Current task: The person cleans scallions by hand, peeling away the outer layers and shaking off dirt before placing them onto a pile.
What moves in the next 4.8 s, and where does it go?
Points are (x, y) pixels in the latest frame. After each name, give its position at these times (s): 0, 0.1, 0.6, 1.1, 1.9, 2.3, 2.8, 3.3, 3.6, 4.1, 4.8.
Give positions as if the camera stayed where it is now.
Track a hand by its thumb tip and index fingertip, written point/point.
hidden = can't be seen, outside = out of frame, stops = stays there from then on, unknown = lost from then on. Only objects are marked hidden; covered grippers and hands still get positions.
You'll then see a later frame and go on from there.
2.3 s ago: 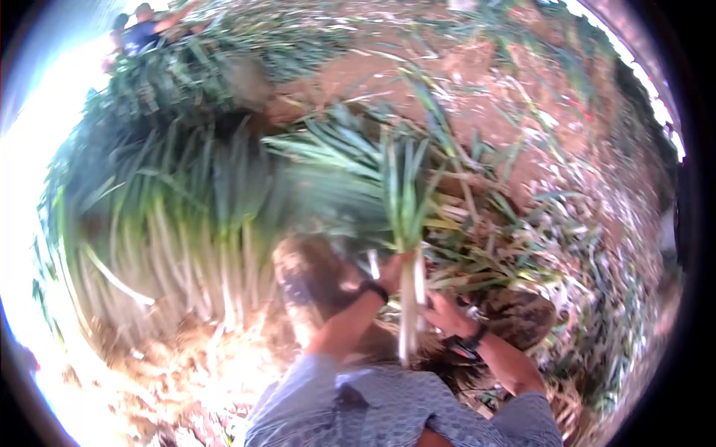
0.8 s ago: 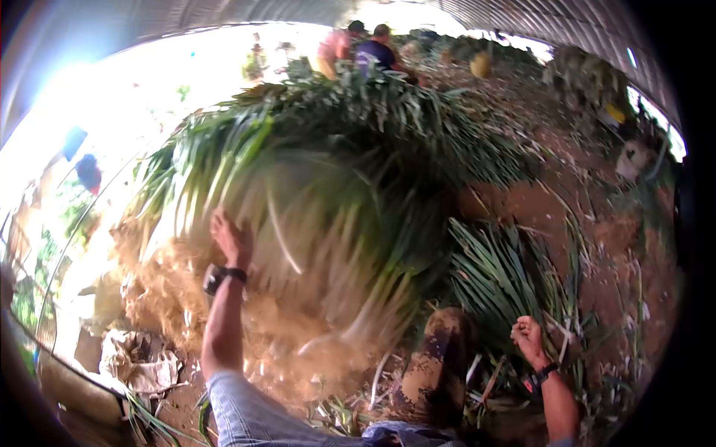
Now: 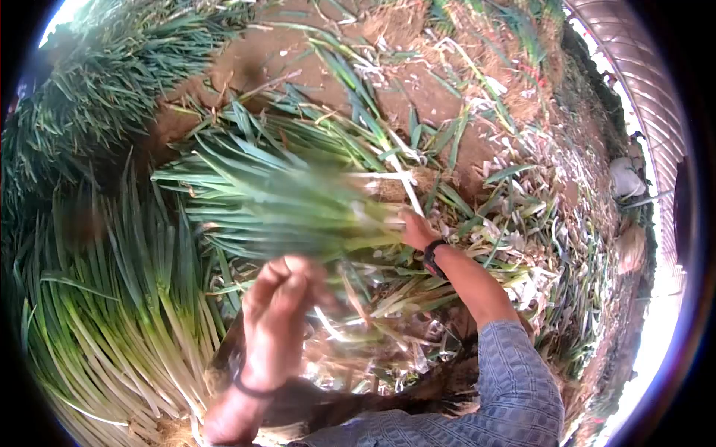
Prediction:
bunch of scallions: (313, 220) (313, 220) (316, 247) (319, 232) (316, 261) (319, 267) (306, 261) (328, 266) (359, 258) (375, 199) (299, 262)
left hand: (295, 277)/(307, 273) (299, 275)/(312, 269) (354, 269)/(359, 267) (364, 294)/(369, 285) (386, 337)/(387, 314) (379, 351)/(378, 328) (367, 349)/(367, 329) (363, 348)/(359, 336) (375, 337)/(371, 327) (431, 291)/(414, 263) (316, 256)/(321, 251)
right hand: (402, 226)/(398, 213) (396, 220)/(392, 203) (390, 268)/(383, 256) (394, 237)/(394, 221) (385, 263)/(380, 251) (390, 277)/(388, 268) (381, 274)/(377, 259) (427, 273)/(424, 259) (491, 263)/(471, 246) (433, 292)/(436, 269) (567, 337)/(571, 327)

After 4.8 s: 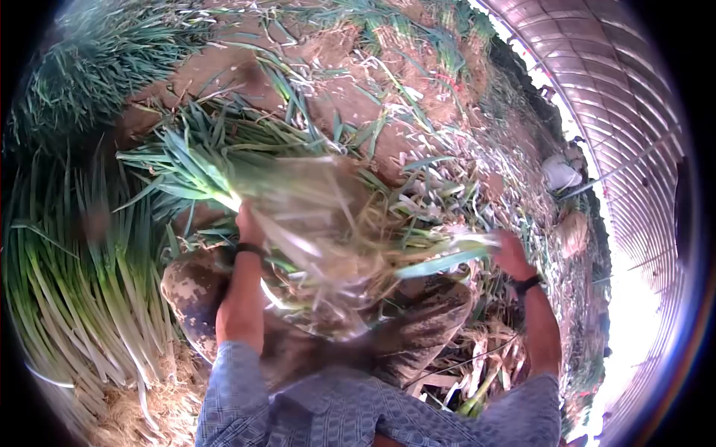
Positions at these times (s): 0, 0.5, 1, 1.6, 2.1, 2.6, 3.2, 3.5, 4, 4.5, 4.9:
bunch of scallions: (238, 205) (243, 208) (235, 200) (229, 202) (247, 198) (243, 210) (233, 208) (241, 206) (250, 214) stops
left hand: (252, 196)/(256, 197) (264, 205)/(267, 204) (251, 198)/(254, 198) (246, 199)/(250, 198) (245, 200)/(254, 198) (256, 207)/(258, 208) (249, 211)/(250, 209) (253, 211)/(254, 209) (260, 211)/(268, 211) (267, 220)/(272, 219) (260, 215)/(263, 216)
right hand: (487, 250)/(487, 239) (315, 268)/(322, 253) (387, 280)/(390, 256) (425, 331)/(412, 318) (340, 301)/(327, 298) (464, 271)/(470, 249) (371, 300)/(376, 302) (338, 310)/(341, 322) (354, 247)/(349, 243) (347, 263)/(348, 247) (350, 291)/(355, 299)

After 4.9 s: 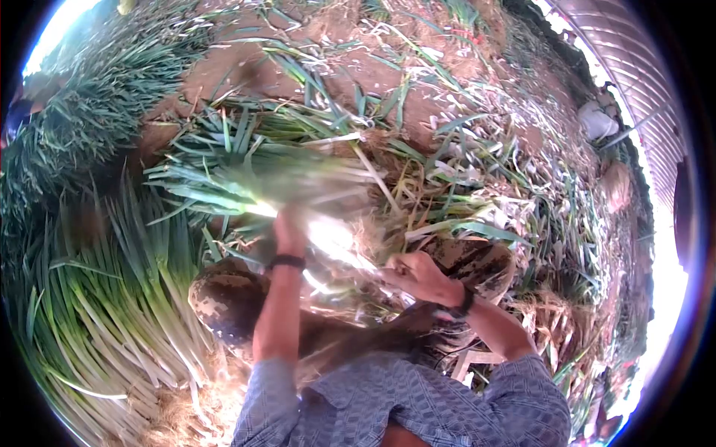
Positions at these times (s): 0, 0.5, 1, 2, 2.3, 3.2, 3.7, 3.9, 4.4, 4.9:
bunch of scallions: (271, 211) (268, 217) (270, 219) (276, 228) (264, 233) (285, 244) (329, 256) (322, 263) hidden hidden
left hand: (289, 206)/(293, 206) (288, 215)/(291, 215) (295, 238)/(298, 237) (288, 224)/(304, 227) (286, 232)/(298, 231) (318, 270)/(313, 257) (359, 327)/(328, 291) (337, 348)/(317, 323) unknown
right hand: (380, 281)/(387, 287) (401, 252)/(403, 245) (387, 194)/(390, 190) (378, 235)/(370, 211) (313, 268)/(313, 247) (320, 248)/(318, 223) (328, 264)/(318, 273) (320, 263)/(312, 268) (152, 411)/(96, 347) (293, 228)/(290, 220)

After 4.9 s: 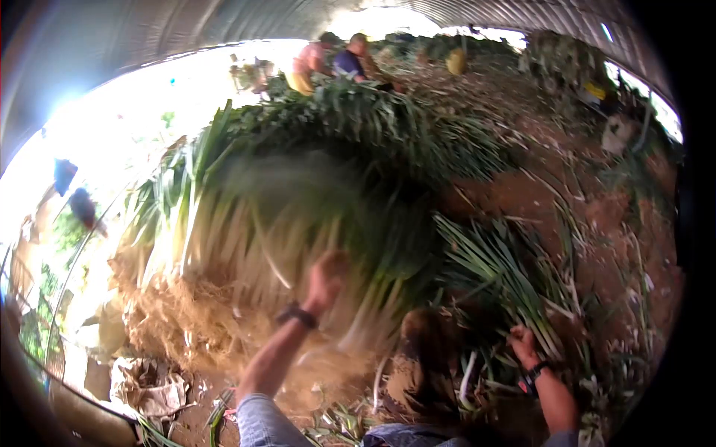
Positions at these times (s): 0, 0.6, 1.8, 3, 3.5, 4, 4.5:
bunch of scallions: hidden (565, 269) (544, 267) (556, 249) (566, 271) (578, 323) (561, 327)
left hand: (347, 263)/(344, 253) (591, 377)/(613, 362) unknown
right hand: (508, 336)/(510, 331) (559, 349)/(559, 349) (534, 347)/(540, 340) (571, 363)/(573, 345) (546, 397)/(549, 382) (521, 384)/(530, 361) (514, 377)/(511, 377)

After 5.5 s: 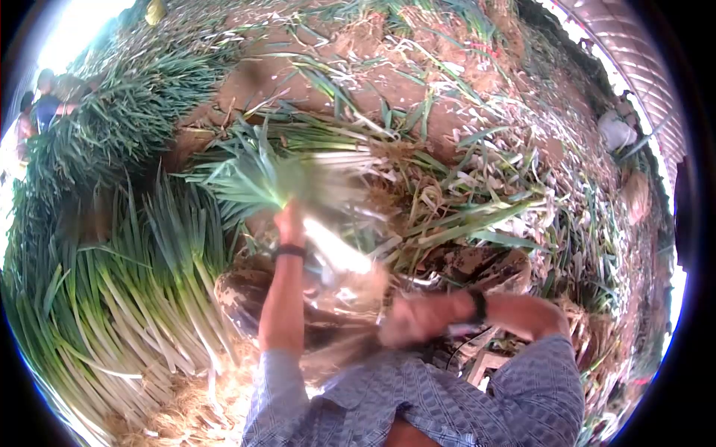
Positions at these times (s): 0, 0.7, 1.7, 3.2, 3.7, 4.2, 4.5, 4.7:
bunch of scallions: (286, 207) (283, 217) (267, 226) (291, 275) (302, 265) (281, 270) (292, 275) (301, 274)
left hand: (293, 201)/(295, 204) (294, 205)/(294, 210) (286, 221)/(291, 223) (309, 274)/(310, 270) (316, 272)/(322, 264) (280, 276)/(286, 268) (295, 275)/(300, 269) (307, 280)/(315, 274)
right hand: (392, 338)/(403, 339) (385, 360)/(378, 359) (383, 213)/(384, 212) (356, 233)/(361, 233) (347, 281)/(341, 274) (440, 291)/(436, 296) (486, 181)/(484, 166) (397, 234)/(395, 233)

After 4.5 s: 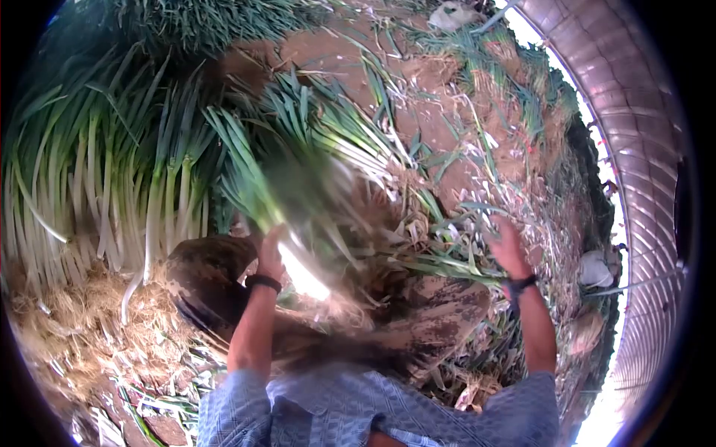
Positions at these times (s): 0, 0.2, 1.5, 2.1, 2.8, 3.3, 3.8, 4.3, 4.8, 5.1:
bunch of scallions: (272, 226) (279, 231) (304, 236) (279, 222) (291, 230) (303, 236) (318, 257) hidden hidden hidden
left hand: (276, 227)/(282, 225) (284, 238)/(291, 238) (320, 244)/(319, 241) (295, 240)/(296, 231) (304, 257)/(304, 250) (325, 265)/(322, 249) (314, 367)/(289, 338) unknown
right hand: (487, 232)/(492, 220) (385, 241)/(384, 239) (341, 267)/(341, 267) (542, 248)/(549, 242) (332, 267)/(333, 273) (366, 249)/(348, 252) (348, 240)/(316, 236) unknown

